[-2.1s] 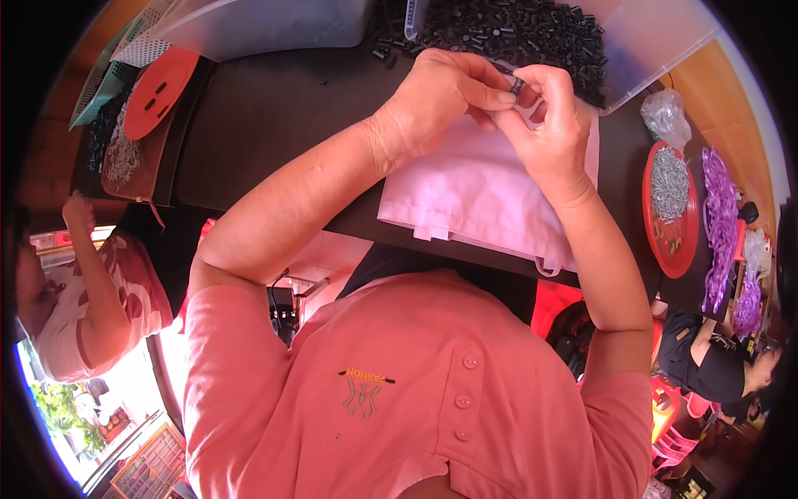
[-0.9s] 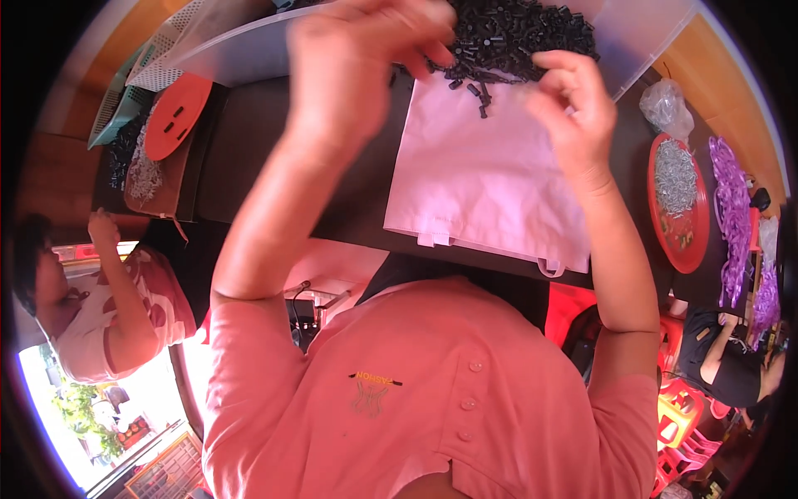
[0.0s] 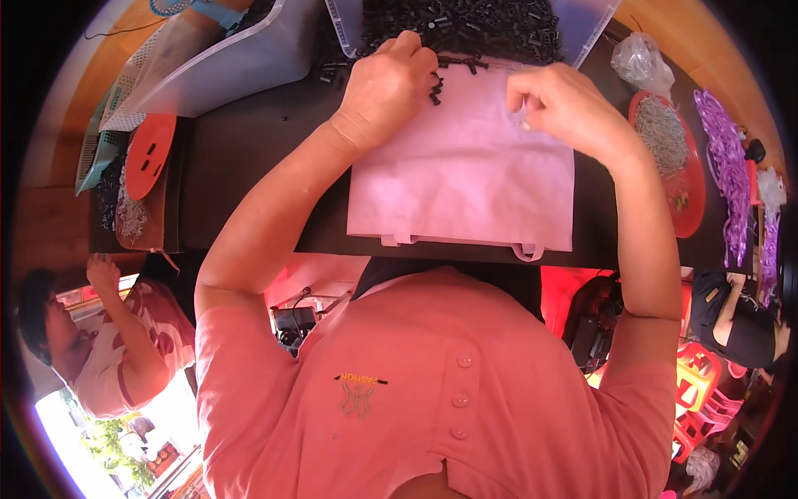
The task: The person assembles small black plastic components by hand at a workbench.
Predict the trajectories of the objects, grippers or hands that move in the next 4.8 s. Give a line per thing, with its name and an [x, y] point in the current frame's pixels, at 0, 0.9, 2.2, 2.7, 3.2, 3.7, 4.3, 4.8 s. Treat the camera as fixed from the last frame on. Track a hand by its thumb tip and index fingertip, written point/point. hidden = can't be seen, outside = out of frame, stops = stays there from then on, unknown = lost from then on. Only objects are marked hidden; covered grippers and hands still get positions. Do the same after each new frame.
left hand: [427, 72]/[429, 66] [458, 75]/[464, 74] [444, 58]/[456, 65] [405, 31]/[415, 33] [418, 48]/[431, 48] [423, 53]/[434, 55] [446, 77]/[453, 76] [450, 81]/[456, 77]
right hand: [533, 114]/[528, 100] [476, 52]/[467, 46] [464, 65]/[455, 55] [453, 100]/[454, 88] [464, 92]/[453, 86] [474, 91]/[464, 86] [474, 65]/[464, 57] [474, 72]/[465, 64]

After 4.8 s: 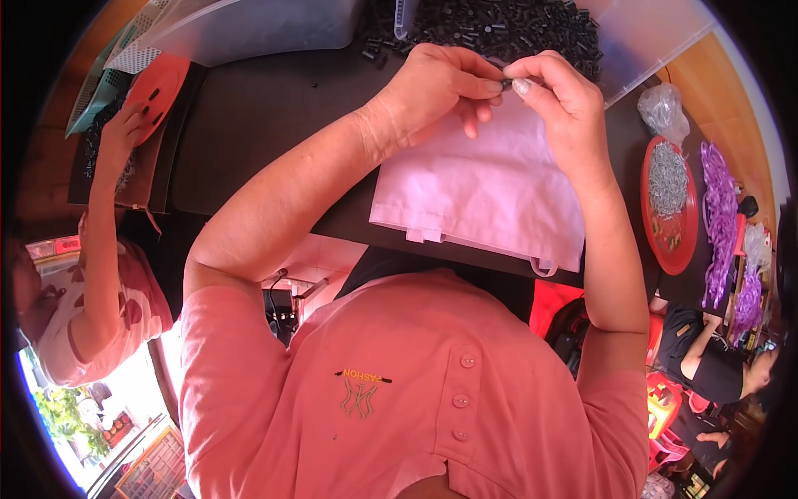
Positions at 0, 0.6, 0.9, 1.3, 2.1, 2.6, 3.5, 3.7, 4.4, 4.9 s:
small black plastic cord lock barrel: [505, 85] [514, 93] [515, 96] [515, 100] [516, 108] [509, 83] [507, 70] [509, 74] [525, 90] [523, 93]
left hand: [497, 88]/[501, 85] [509, 99]/[510, 94] [511, 106]/[514, 100] [522, 108]/[525, 97] [509, 112]/[512, 110] [505, 89]/[505, 87] [497, 73]/[501, 77] [499, 76]/[504, 79] [515, 89]/[518, 95] [508, 77]/[521, 95]
right hand: [523, 85]/[516, 75] [532, 91]/[525, 84] [536, 95]/[529, 90] [549, 90]/[539, 82] [531, 99]/[517, 99] [519, 78]/[509, 71] [505, 93]/[509, 62] [502, 90]/[510, 60] [504, 96]/[527, 80] [502, 94]/[522, 84]

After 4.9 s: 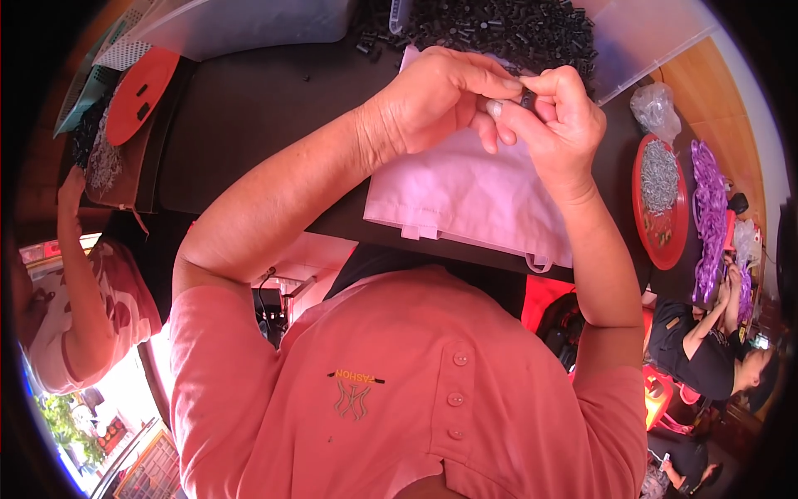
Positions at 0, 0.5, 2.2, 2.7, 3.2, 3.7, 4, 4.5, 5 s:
left hand: [512, 79]/[523, 98] outside [440, 74]/[441, 66] [437, 79]/[438, 71] [475, 112]/[474, 111] [502, 119]/[501, 134] [493, 131]/[489, 140] stops
right hand: [504, 96]/[527, 87] [597, 61]/[617, 43] [569, 103]/[560, 95] [539, 143]/[541, 138] [541, 141]/[543, 135] [519, 134]/[528, 128] [513, 82]/[506, 77] [503, 84]/[494, 81] [496, 80]/[492, 71]

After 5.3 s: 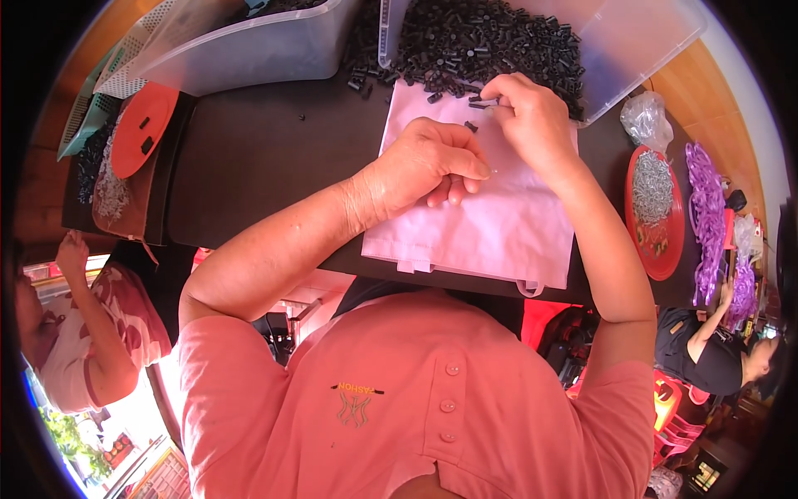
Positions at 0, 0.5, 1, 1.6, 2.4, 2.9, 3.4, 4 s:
thin black plastic stick: [486, 104] [474, 109] [540, 131] hidden hidden hidden hidden hidden
thin black plastic stick: hidden hidden hidden hidden hidden [541, 18] [566, 25] [675, 110]
right hand: [501, 106]/[490, 96] [489, 117]/[486, 111] [554, 139]/[557, 135] [655, 114]/[654, 111] [549, 32]/[543, 23] [546, 26]/[549, 24] [577, 36]/[566, 38] [679, 117]/[674, 116]

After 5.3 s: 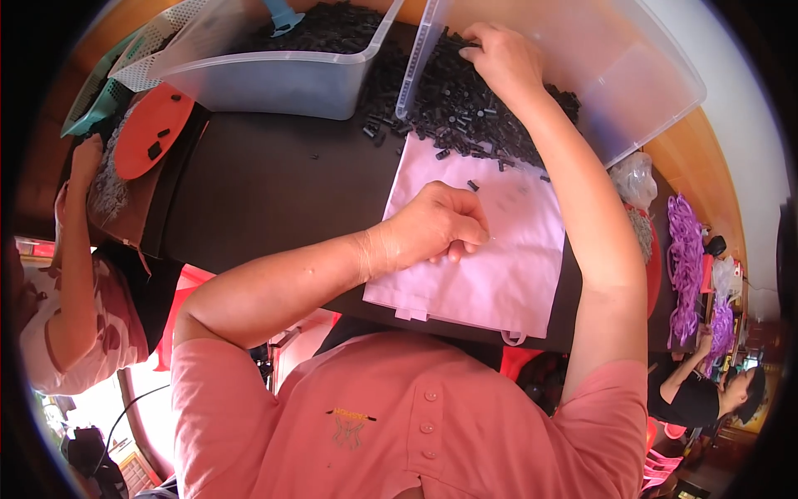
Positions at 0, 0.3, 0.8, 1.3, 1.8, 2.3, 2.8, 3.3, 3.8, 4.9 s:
tiny silver metal spring: [490, 238] [492, 237] [488, 233] [482, 232] [486, 234] [488, 227] [497, 207] [479, 179] [534, 160] [520, 179]
small black plastic piece: [470, 45] [462, 46] [551, 155] hidden hidden hidden hidden hidden hidden hidden
left hand: [484, 238]/[481, 241] [484, 238]/[483, 242] [479, 230]/[478, 237] [474, 230]/[470, 234] [478, 232]/[475, 236] [479, 227]/[476, 231] [490, 204]/[487, 210] [470, 175]/[475, 190] [460, 170]/[461, 180] [464, 135]/[497, 135]
right hand: [469, 48]/[471, 37] [464, 50]/[465, 42] [560, 165]/[555, 154] [652, 174]/[648, 162] [558, 280]/[552, 233] [528, 392]/[540, 372] [528, 399]/[534, 396] [494, 180]/[487, 171] [543, 165]/[536, 155] [527, 181]/[525, 180]

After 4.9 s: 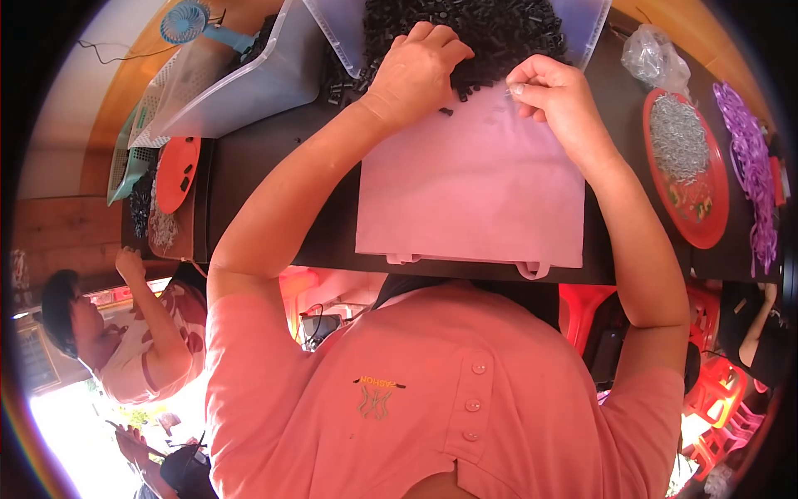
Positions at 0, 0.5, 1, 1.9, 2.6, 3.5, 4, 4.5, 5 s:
tiny silver metal spring: [507, 89] [506, 83] [520, 67] [513, 63] hidden hidden hidden hidden hidden
small black plastic cord lock barrel: hidden hidden hidden [483, 56] [530, 36] hidden hidden hidden hidden
left hand: [433, 67]/[467, 54] [434, 113]/[451, 103] [477, 85]/[480, 74] [467, 48]/[480, 53] [514, 25]/[516, 24] outside [579, 398]/[579, 385] [438, 73]/[431, 66] [427, 69]/[422, 63]
right hand: [515, 89]/[514, 89] [514, 84]/[514, 79] [527, 67]/[526, 63] [525, 64]/[517, 62] [541, 50]/[543, 48] [695, 43]/[692, 40] [589, 42]/[586, 23] [514, 73]/[515, 73] [510, 74]/[510, 72]

